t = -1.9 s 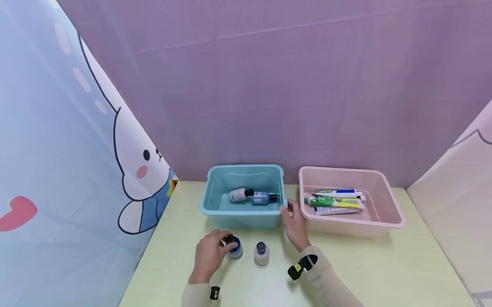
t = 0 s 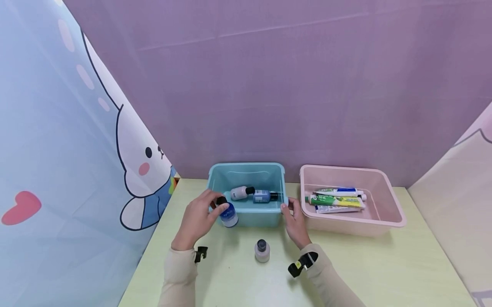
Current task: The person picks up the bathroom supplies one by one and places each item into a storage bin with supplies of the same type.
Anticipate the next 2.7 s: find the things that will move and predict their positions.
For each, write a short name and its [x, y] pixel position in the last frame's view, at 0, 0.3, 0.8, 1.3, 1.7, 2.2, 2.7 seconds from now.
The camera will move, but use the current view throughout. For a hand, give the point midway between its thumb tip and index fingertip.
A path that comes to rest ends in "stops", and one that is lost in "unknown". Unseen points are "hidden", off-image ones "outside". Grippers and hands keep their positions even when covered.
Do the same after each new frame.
dark blue bottle with black cap: [227, 212] [227, 210] [224, 201] [225, 193] [225, 191] [223, 190] [221, 188]
left hand: [225, 202] [224, 199] [223, 191] [225, 184] [225, 183] [224, 182] [221, 180]

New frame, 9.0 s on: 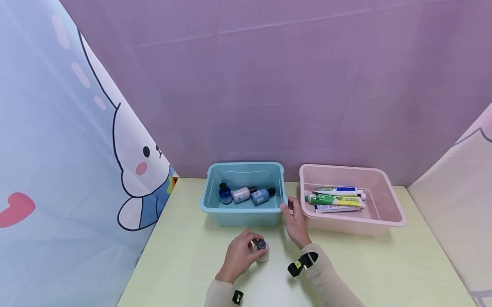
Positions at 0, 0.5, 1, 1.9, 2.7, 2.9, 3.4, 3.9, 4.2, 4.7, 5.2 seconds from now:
pale pink bottle with black cap: [261, 251] [261, 251] [259, 248] [253, 237] [248, 224] [248, 221] [243, 210] [242, 199] [241, 195] [243, 192] [245, 193]
left hand: [264, 245] [263, 245] [260, 241] [252, 229] [246, 215] [246, 211] [242, 198] [240, 186] [242, 183] [245, 183] [246, 186]

